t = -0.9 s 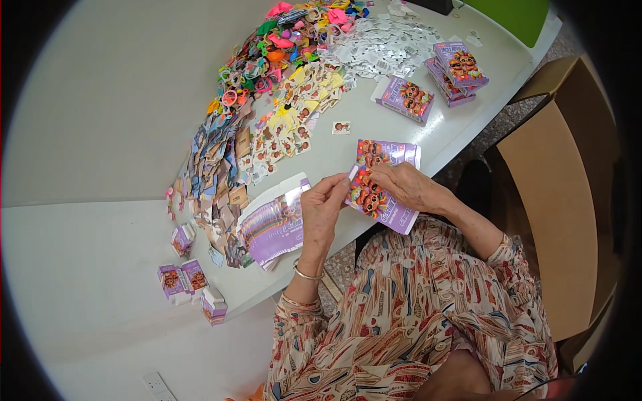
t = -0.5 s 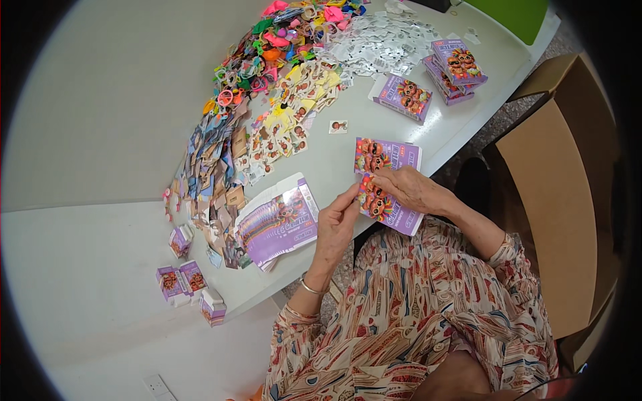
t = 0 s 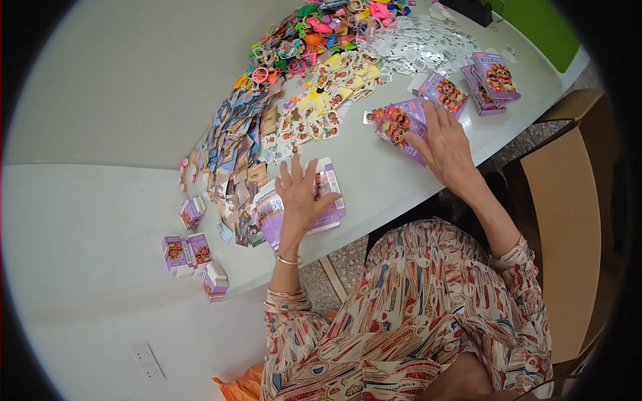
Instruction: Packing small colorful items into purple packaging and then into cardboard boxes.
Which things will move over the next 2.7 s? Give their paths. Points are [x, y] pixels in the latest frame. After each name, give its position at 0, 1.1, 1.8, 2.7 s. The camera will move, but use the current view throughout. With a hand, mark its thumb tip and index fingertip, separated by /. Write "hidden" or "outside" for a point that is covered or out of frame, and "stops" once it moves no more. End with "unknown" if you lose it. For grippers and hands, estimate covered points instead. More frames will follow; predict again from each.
purple printed packaging box: [306, 198] [367, 176] [391, 189] [398, 198]
left hand: [340, 195]/[319, 161] [359, 159]/[354, 158] [361, 185]/[359, 161] [369, 184]/[369, 168]
right hand: [410, 134]/[423, 109] [357, 209]/[377, 156] [379, 201]/[381, 171] [385, 208]/[386, 187]

